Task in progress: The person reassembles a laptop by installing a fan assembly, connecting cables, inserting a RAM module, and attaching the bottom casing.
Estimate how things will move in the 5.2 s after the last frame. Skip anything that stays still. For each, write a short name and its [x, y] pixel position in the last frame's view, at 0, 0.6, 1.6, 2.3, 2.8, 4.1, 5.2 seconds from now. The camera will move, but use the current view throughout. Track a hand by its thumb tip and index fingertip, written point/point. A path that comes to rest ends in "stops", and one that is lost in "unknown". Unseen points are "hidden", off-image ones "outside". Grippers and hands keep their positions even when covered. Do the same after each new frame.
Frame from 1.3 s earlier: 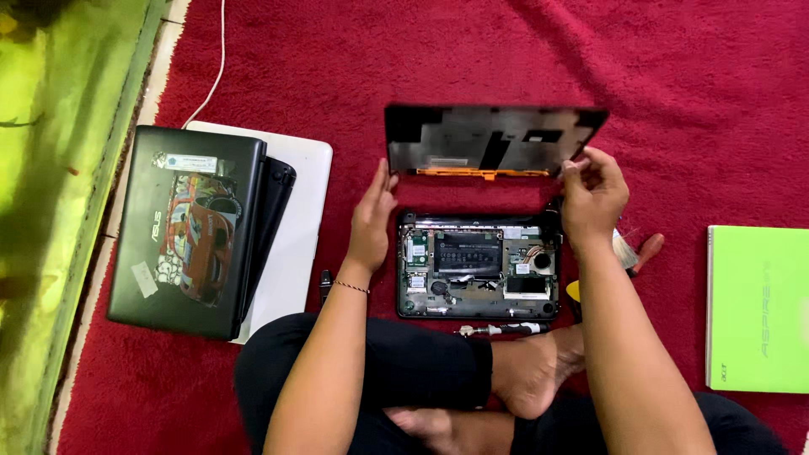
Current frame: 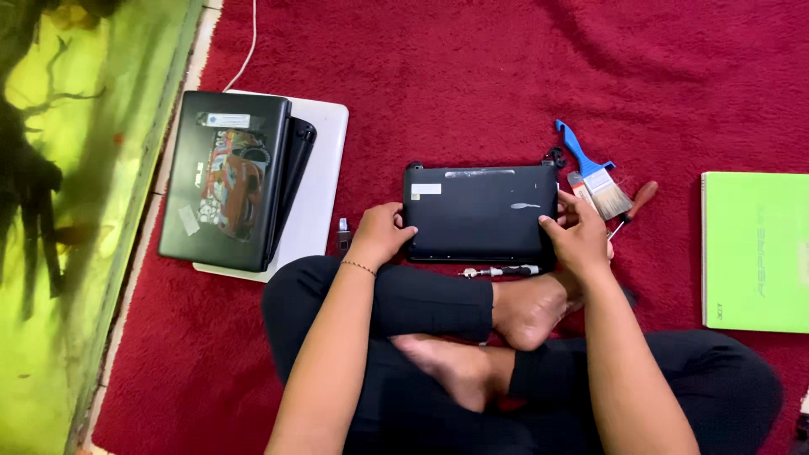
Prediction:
black laptop bottom cover: [480, 214] [483, 216] [480, 213] [476, 215] [491, 238] [475, 222] [479, 254]
small laptop with white stickered lid: [480, 215] [480, 215] [480, 215] [476, 214] [493, 223] [479, 215] [482, 246]
left hand: [412, 231]/[402, 209] [417, 237]/[405, 217] [427, 237]/[445, 195] [437, 201]/[410, 169] [446, 234]/[433, 207] [449, 190]/[417, 174] [451, 255]/[446, 231]
right hand: [540, 219]/[557, 191] [541, 224]/[559, 196] [538, 225]/[543, 188] [514, 196]/[563, 172] [541, 224]/[565, 203] [541, 178]/[554, 194] [502, 260]/[512, 235]

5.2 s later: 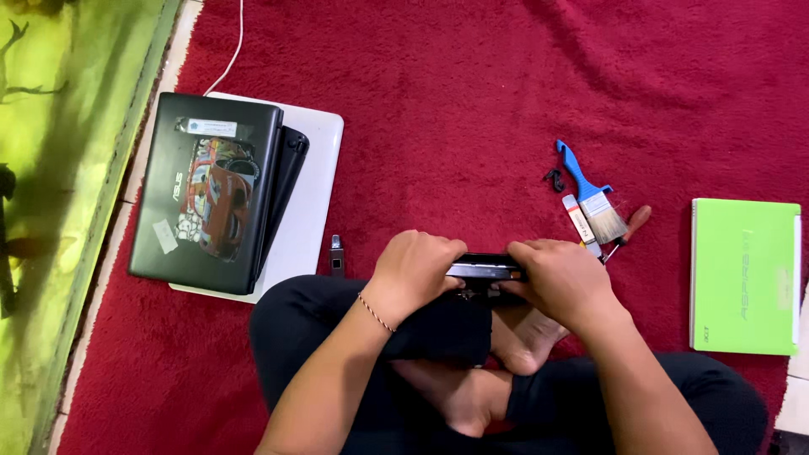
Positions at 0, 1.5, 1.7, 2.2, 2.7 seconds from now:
small laptop with white stickered lid: [485, 273] [468, 231] [466, 228] [467, 186] [501, 177]
left hand: [456, 286]/[452, 260] [404, 244]/[381, 209] [412, 244]/[386, 210] [391, 203]/[373, 158] [411, 156]/[402, 135]
right hand: [509, 291]/[520, 266] [514, 258]/[556, 208] [514, 233]/[541, 217] [530, 216]/[548, 201] [543, 226]/[567, 217]

